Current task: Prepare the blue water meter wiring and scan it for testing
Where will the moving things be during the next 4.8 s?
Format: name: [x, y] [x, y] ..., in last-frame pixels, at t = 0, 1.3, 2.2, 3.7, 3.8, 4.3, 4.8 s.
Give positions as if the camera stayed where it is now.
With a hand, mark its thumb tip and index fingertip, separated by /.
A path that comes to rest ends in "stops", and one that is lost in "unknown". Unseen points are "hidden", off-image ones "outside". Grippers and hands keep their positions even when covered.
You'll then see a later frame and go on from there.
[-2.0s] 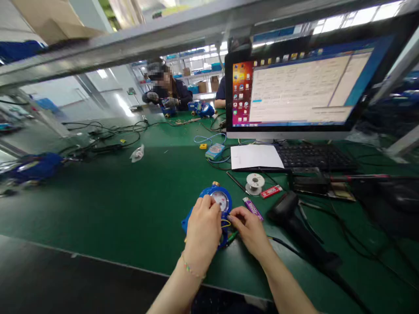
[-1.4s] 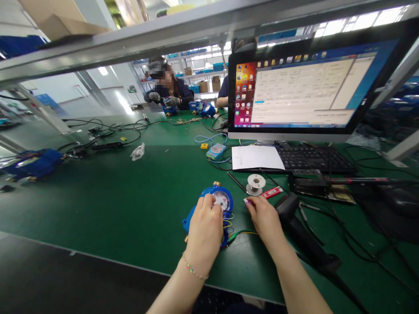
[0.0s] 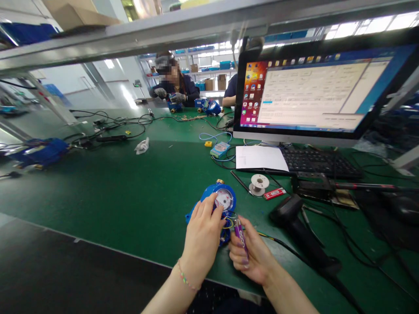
right hand: [238, 218]/[241, 245] [235, 222]/[236, 240] [232, 221]/[232, 238] [233, 221]/[233, 238] [232, 222]/[232, 238] [233, 224]/[234, 238] [234, 224]/[236, 246]

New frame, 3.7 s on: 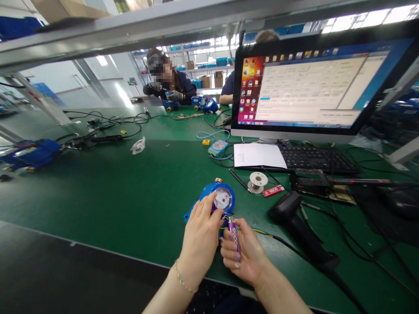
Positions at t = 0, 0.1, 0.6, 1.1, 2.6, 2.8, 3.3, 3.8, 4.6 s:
purple lighter: [234, 237] [234, 238] [235, 240] [234, 240] [240, 242] [236, 240] [250, 239] [251, 203] [254, 212]
left hand: [217, 217]/[222, 213] [217, 217]/[222, 213] [217, 217]/[222, 212] [217, 217]/[222, 212] [219, 216]/[224, 211] [219, 216]/[223, 211] [220, 216]/[224, 212] [226, 205]/[226, 208] [210, 188]/[205, 175]
right hand: [232, 220]/[232, 237] [231, 221]/[232, 237] [233, 222]/[233, 237] [233, 222]/[235, 245] [236, 218]/[239, 244] [232, 218]/[234, 240] [251, 213]/[243, 237] [238, 214]/[236, 209] [241, 221]/[234, 220]

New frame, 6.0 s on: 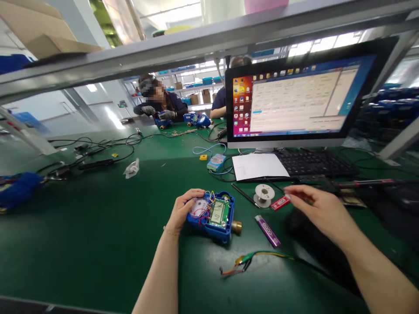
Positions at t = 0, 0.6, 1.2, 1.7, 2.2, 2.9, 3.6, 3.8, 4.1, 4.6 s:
metal pliers with dark handles: hidden hidden [356, 222] [253, 202] [242, 197] stops
left hand: [197, 200]/[204, 197] [195, 202]/[199, 199] [191, 200]/[202, 196] [212, 209]/[208, 198] stops
right hand: [287, 197]/[284, 192] [341, 247]/[328, 215] [373, 226]/[351, 221] [271, 207]/[262, 191] [256, 198]/[244, 187] [257, 199]/[245, 193] [261, 198]/[245, 193] stops

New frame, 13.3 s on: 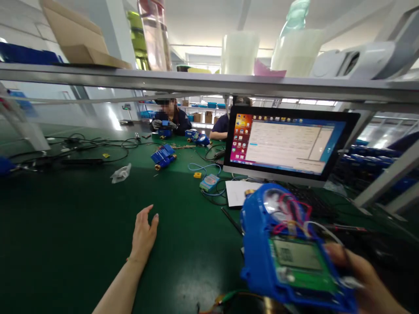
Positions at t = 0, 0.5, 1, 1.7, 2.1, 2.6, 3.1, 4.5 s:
blue water meter: [293, 250] [191, 251] [181, 250] [181, 248] [181, 248] [182, 244] [201, 260] [202, 272]
test cable with colored clips: [225, 299] [225, 299] [225, 299] [222, 298] outside outside outside outside
left hand: [156, 213]/[152, 206] [156, 225]/[163, 212] [162, 237]/[177, 224] outside outside/[192, 310] [185, 285]/[191, 287] [194, 305]/[198, 302] outside
right hand: [295, 241]/[286, 253] [185, 234]/[191, 241] [215, 258]/[220, 269] [208, 313]/outside outside [185, 275]/[200, 223] [207, 289]/[218, 236] [208, 308]/[217, 257]

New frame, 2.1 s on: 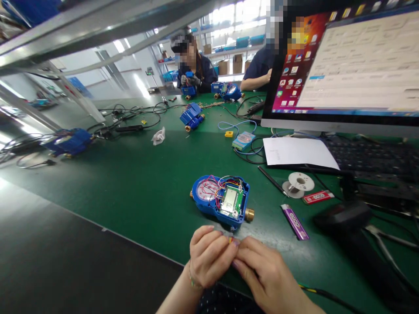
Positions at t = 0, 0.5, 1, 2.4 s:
blue water meter: [221, 199] [222, 196] [243, 211] [244, 221]
test cable with colored clips: [250, 256] [257, 254] [256, 270] [253, 280]
left hand: [230, 252]/[237, 247] [228, 228]/[234, 231] [238, 245]/[243, 244] [242, 270]/[247, 268]
right hand: [237, 259]/[229, 266] [226, 219]/[238, 179] [249, 233]/[261, 192] [250, 246]/[259, 211]

